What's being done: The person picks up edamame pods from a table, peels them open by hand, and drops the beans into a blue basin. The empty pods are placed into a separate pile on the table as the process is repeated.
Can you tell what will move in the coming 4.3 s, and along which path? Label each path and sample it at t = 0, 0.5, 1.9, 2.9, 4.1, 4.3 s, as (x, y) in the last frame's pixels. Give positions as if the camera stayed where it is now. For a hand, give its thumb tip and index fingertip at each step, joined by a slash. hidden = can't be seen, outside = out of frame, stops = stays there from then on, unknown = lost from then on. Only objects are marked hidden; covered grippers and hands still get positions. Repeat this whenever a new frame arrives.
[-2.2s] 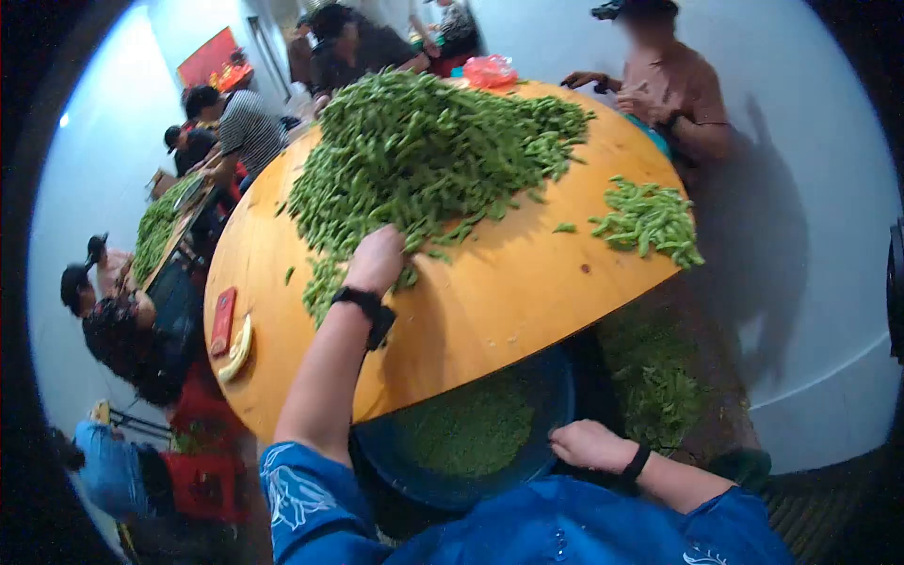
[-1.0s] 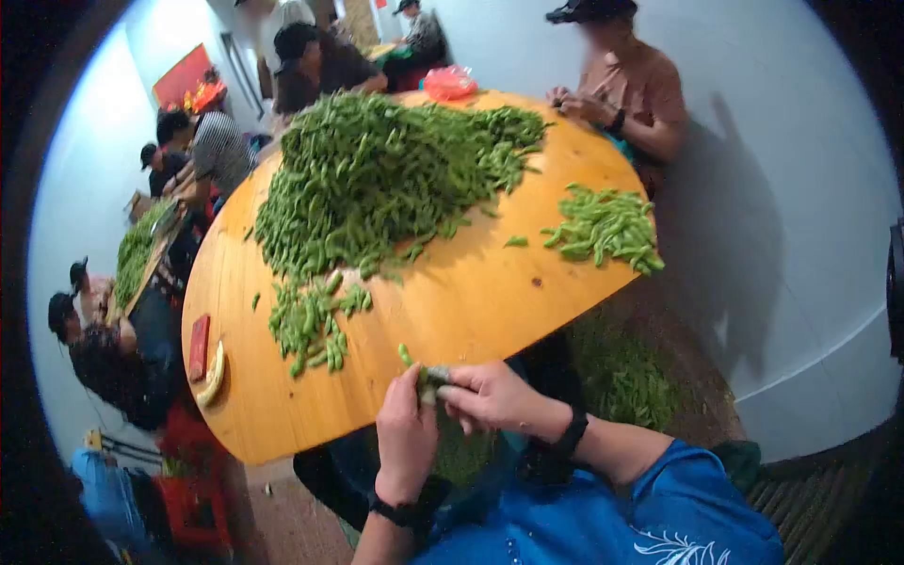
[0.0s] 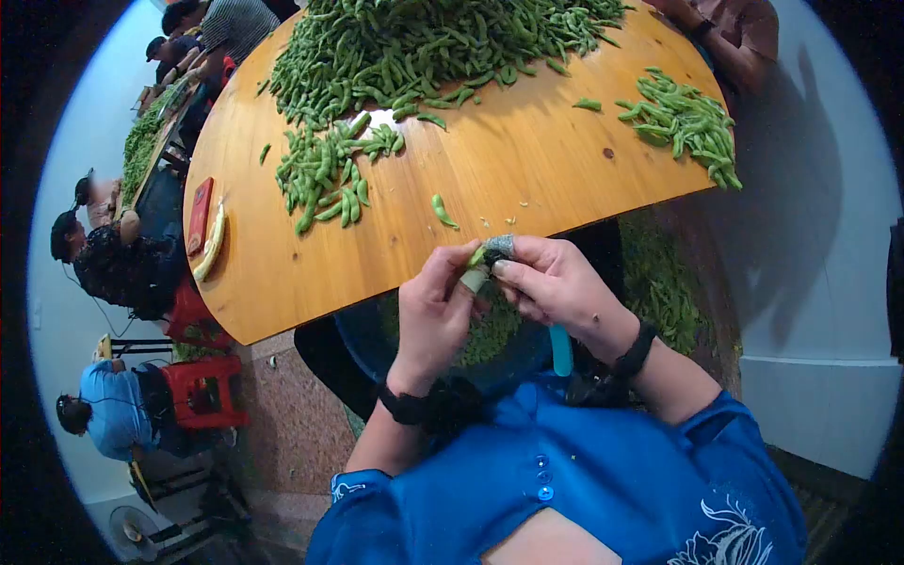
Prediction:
small knife with teal handle: (559, 342) (566, 332) (569, 307) (576, 335) (504, 289) (501, 287)
green edamame pod: (477, 257) (474, 253) (581, 138) stops
green edamame pod: (442, 212) (442, 212) (481, 222) (486, 261) (472, 283) (466, 288)
left hand: (475, 274)/(478, 252) (460, 262)/(476, 240) (480, 241)/(479, 213) (471, 263)/(487, 249) (472, 295)/(470, 274) (458, 299)/(471, 286)
right hand: (500, 268)/(478, 261) (489, 267)/(470, 261) (505, 239)/(500, 255) (514, 265)/(496, 268) (497, 295)/(477, 275) (498, 294)/(482, 279)

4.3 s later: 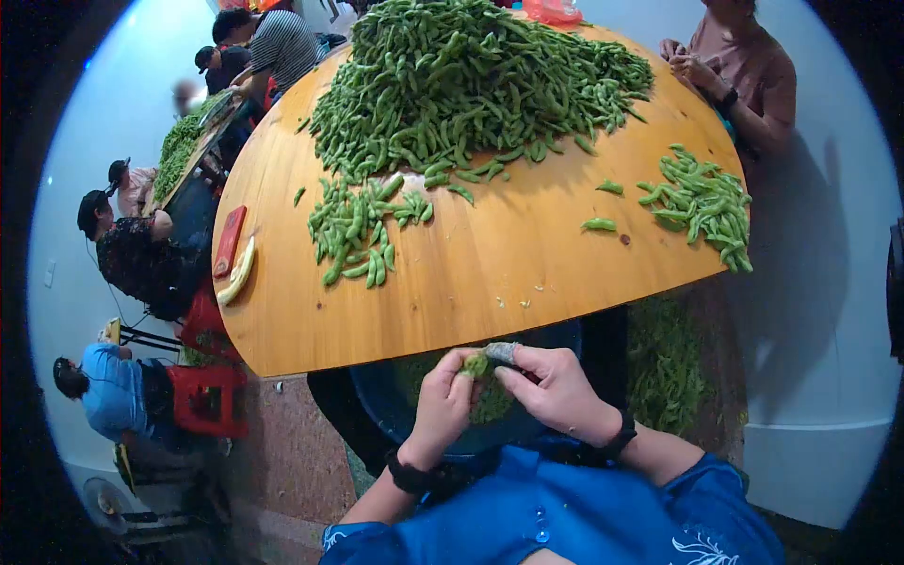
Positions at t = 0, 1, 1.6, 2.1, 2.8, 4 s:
small knife with teal handle: (508, 367) (646, 319) (576, 348) (552, 352) (553, 353) (638, 310)
green edamame pod: (476, 364) (611, 214) stops
green edamame pod: hidden (479, 197) (511, 262) (501, 263) (487, 262) (596, 227)
left hand: (468, 372)/(482, 361) (473, 207)/(475, 201) (504, 280)/(512, 249) (493, 281)/(500, 257) (488, 270)/(498, 256) (492, 224)/(488, 208)
right hand: (505, 374)/(492, 358) (631, 244)/(620, 233) (526, 281)/(517, 291) (512, 280)/(498, 277) (504, 283)/(490, 269) (619, 234)/(610, 239)

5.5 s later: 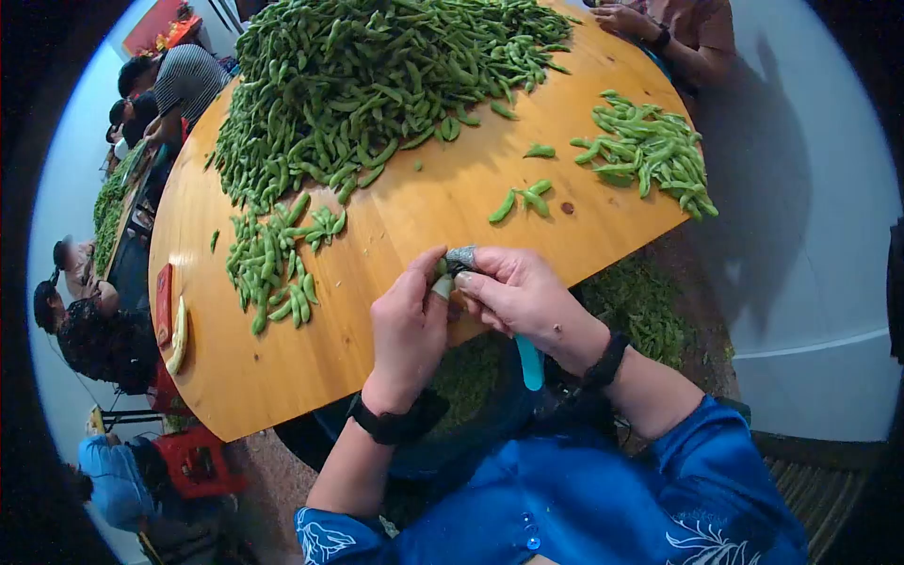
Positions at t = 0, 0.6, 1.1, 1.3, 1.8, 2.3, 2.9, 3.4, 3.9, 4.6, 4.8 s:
small knife with teal handle: (528, 356) (526, 355) (601, 277) (602, 277) (563, 328) (519, 371) (512, 373) (508, 364) (512, 371) (478, 362) (475, 353)
green edamame pod: (445, 266) (435, 259) (536, 188) stops
green edamame pod: hidden hidden hidden hidden (409, 234) (422, 277) (422, 279) (415, 280) (407, 284) (403, 303) (404, 295)
left hand: (439, 281)/(442, 250) (428, 270)/(439, 242) (396, 303)/(406, 288) (348, 208)/(346, 195) (404, 250)/(416, 234) (421, 307)/(415, 260) (423, 301)/(421, 266) (416, 295)/(427, 265) (406, 297)/(405, 263) (390, 292)/(393, 247) (400, 294)/(412, 272)
right hand: (459, 280)/(448, 287) (454, 277)/(441, 281) (563, 189)/(551, 189) (567, 193)/(549, 189) (499, 248)/(478, 246) (443, 304)/(438, 316) (441, 297)/(426, 300) (447, 280)/(431, 289) (435, 308)/(429, 308) (420, 286)/(423, 297) (411, 280)/(420, 292)

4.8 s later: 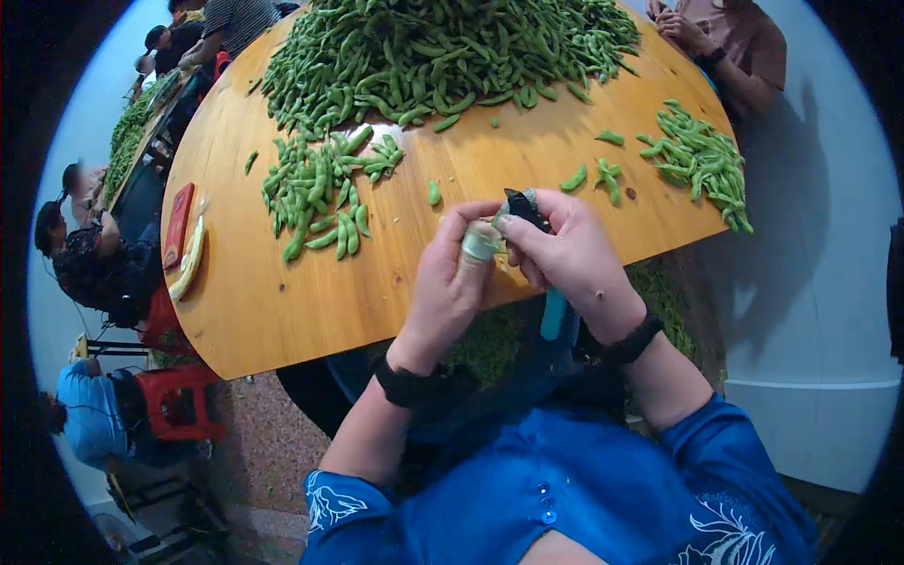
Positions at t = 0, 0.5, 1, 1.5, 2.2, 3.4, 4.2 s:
small knife with teal handle: (555, 304) (564, 311) (630, 270) (646, 263) (585, 318) (577, 208) (507, 276)
green edamame pod: (494, 233) (502, 258) (573, 187) (575, 170) (575, 170) hidden hidden
green edamame pod: hidden hidden hidden (480, 264) (503, 256) hidden hidden
short edamame pod: (434, 192) (434, 192) (434, 192) (434, 192) (434, 192) (440, 215) (457, 263)
left hand: (487, 233)/(498, 215) (485, 248)/(498, 240) (429, 297)/(451, 286) (466, 250)/(485, 235) (482, 239)/(491, 198) (440, 197)/(435, 191) (465, 283)/(457, 236)
right hand: (505, 219)/(507, 235) (512, 237)/(529, 243) (594, 182)/(591, 184) (612, 186)/(601, 184) (523, 244)/(530, 249) (571, 216)/(553, 191) (503, 292)/(501, 286)

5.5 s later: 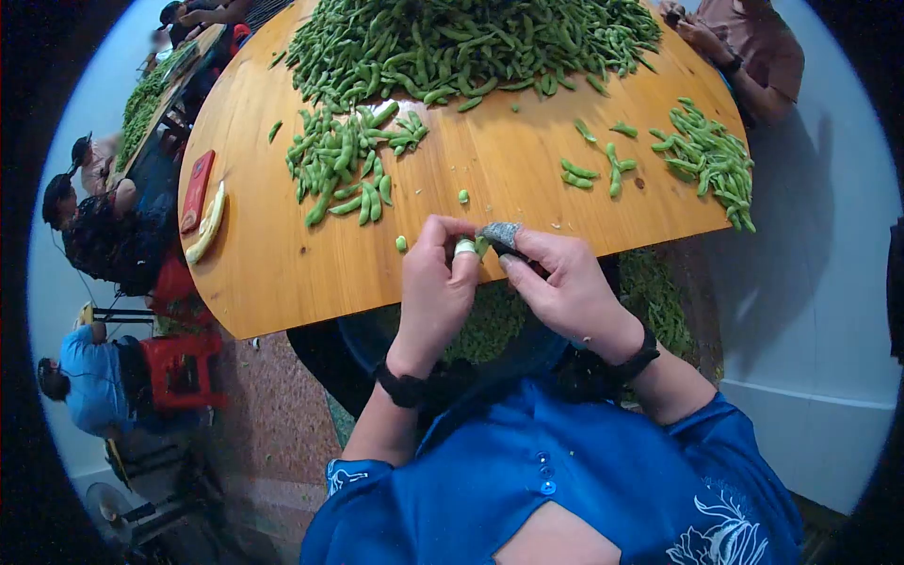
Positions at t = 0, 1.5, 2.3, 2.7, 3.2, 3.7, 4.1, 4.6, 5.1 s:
small knife with teal handle: (514, 257) (613, 181) (566, 308) (562, 330) (554, 339) (550, 334) (552, 335) (547, 349) (620, 291)
green edamame pod: hidden hidden (441, 237) (467, 241) (470, 249) (467, 239) (463, 227) (460, 247) (586, 168)
left hand: (467, 245)/(477, 235) (503, 324)/(514, 295) (415, 233)/(409, 220) (470, 262)/(464, 232) (472, 265)/(470, 239) (459, 248)/(468, 229) (467, 233)/(470, 224) (453, 248)/(467, 241) (460, 256)/(452, 243)
right hand: (512, 262)/(494, 245) (602, 185)/(598, 168) (500, 238)/(481, 226) (496, 260)/(491, 277) (495, 263)/(476, 262) (496, 254)/(476, 249) (490, 249)/(470, 237) (493, 269)/(472, 244) (594, 201)/(588, 185)

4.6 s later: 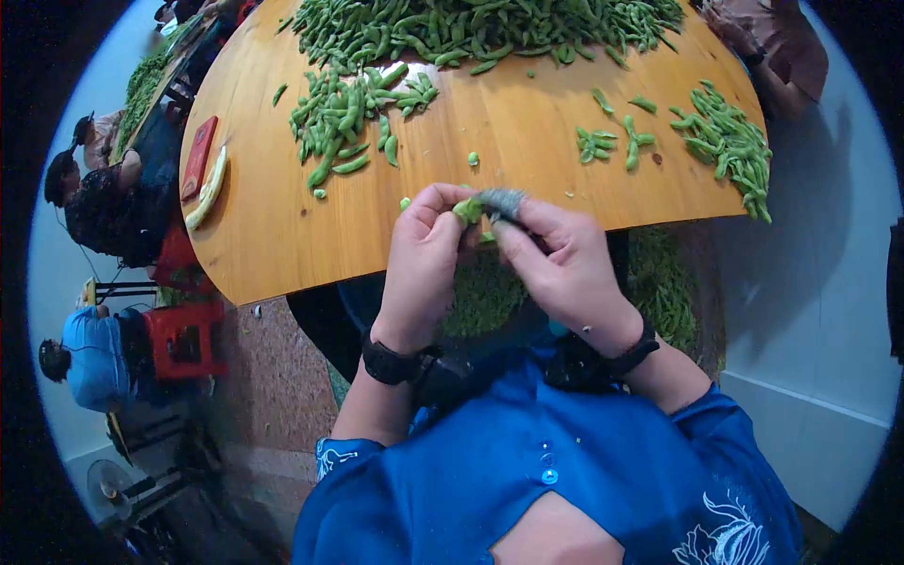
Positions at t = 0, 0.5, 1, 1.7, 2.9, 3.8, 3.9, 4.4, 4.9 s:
small knife with teal handle: (557, 322) (633, 267) (589, 314) (577, 333) (510, 251) (557, 317) (556, 317) (555, 314) (573, 294)
green edamame pod: (468, 210) (603, 138) stops
green edamame pod: hidden (471, 198) (498, 214) (503, 232) (483, 223) (480, 225) (475, 221) (478, 226) (490, 209)
left hand: (460, 211)/(475, 203) (467, 220)/(460, 206) (488, 243)/(492, 199) (499, 252)/(501, 216) (486, 227)/(493, 202) (469, 229)/(487, 209) (469, 228)/(487, 209) (468, 234)/(487, 226) (449, 249)/(465, 213)
right hand: (503, 234)/(481, 206) (611, 170)/(605, 155) (529, 236)/(518, 251) (528, 244)/(505, 241) (508, 256)/(498, 241) (503, 238)/(486, 240) (506, 236)/(491, 235) (508, 236)/(487, 233) (544, 196)/(522, 191)

